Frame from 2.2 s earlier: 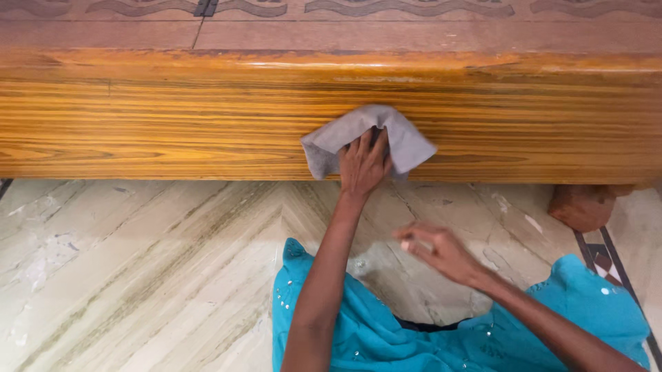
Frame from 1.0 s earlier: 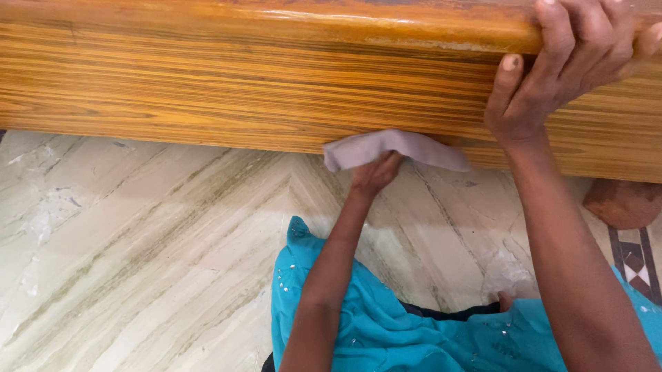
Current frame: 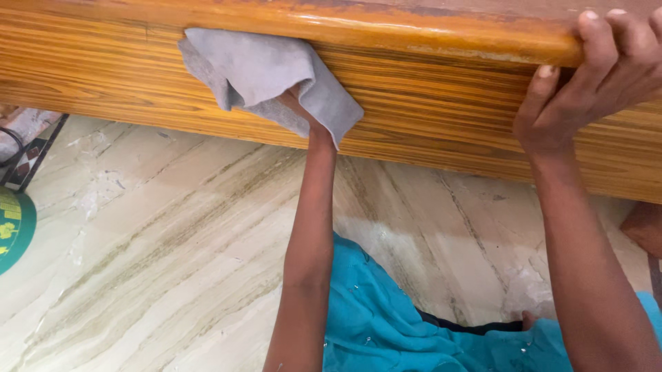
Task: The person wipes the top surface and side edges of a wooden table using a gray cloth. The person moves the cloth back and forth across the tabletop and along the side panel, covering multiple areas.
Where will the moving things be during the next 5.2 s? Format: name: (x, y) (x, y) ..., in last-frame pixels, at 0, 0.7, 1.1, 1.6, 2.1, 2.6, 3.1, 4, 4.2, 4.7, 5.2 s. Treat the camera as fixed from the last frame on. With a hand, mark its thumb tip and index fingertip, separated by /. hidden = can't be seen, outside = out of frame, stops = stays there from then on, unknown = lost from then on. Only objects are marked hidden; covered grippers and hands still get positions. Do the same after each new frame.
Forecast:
gray cloth: (271, 81) (457, 87) (507, 100) outside outside (556, 27) outside outside (633, 24) (554, 28) outside
left hand: (304, 73)/(287, 67) (479, 113)/(477, 84) (488, 83)/(489, 64) (500, 59)/(482, 20) (505, 49)/(491, 12) (553, 47)/outside (564, 32)/outside (575, 42)/(522, 11) (560, 46)/(542, 28) (597, 32)/outside outside
right hand: (548, 68)/(581, 25) (459, 136)/(472, 115) (462, 108)/(486, 60) outside outside (500, 46)/outside outside outside (513, 54)/outside outside outside

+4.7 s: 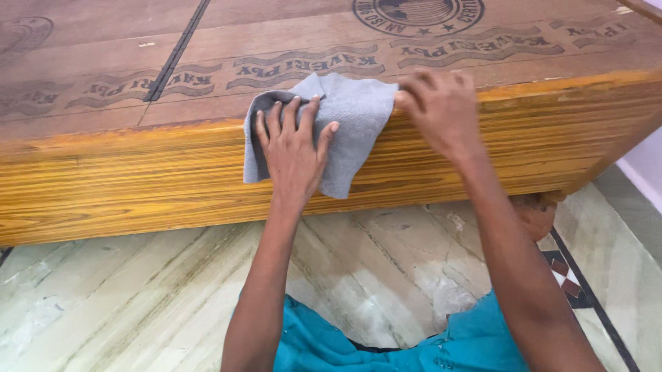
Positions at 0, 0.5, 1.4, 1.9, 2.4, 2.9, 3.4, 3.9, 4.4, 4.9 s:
gray cloth: (319, 126) (431, 106) (136, 151) (199, 154) (419, 124) (340, 129) (112, 161) (247, 156) (404, 137) (180, 160)
left hand: (336, 126)/(311, 99) (460, 117)/(451, 93) (135, 151)/(131, 127) (205, 147)/(196, 126) (458, 120)/(449, 94) (351, 125)/(340, 99) (113, 139)/(110, 123) (271, 147)/(240, 125) (440, 155)/(437, 110) (217, 156)/(187, 126)
right hand: (396, 100)/(400, 87) (500, 96)/(490, 101) (511, 106)/(492, 102) (507, 101)/(486, 105) (500, 97)/(489, 103) (503, 101)/(483, 100) (501, 102)/(482, 104) (507, 103)/(483, 103) (500, 113)/(490, 115) (508, 118)/(491, 114)

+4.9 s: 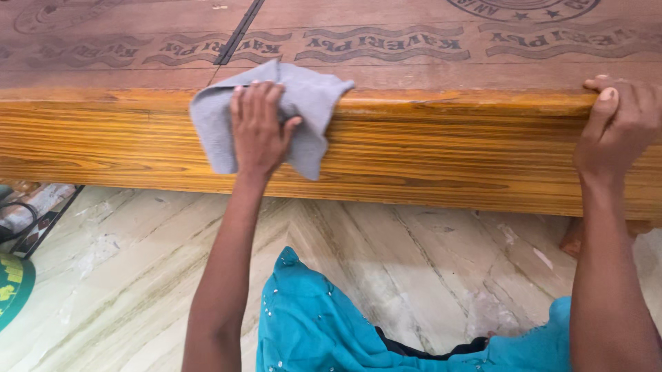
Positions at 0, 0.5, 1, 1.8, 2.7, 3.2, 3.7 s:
gray cloth: (269, 116) (350, 105) (479, 121) outside (486, 122) (659, 143) (649, 213)
left hand: (302, 115)/(279, 84) (393, 115)/(369, 86) (473, 105)/(473, 83) (484, 114)/(449, 90) (453, 112)/(445, 84) (451, 120)/(435, 94) (445, 119)/(434, 91)
right hand: (615, 105)/(591, 101) (625, 93)/(594, 97) (488, 117)/(490, 79) outside (463, 118)/(469, 92) outside (652, 178)/outside

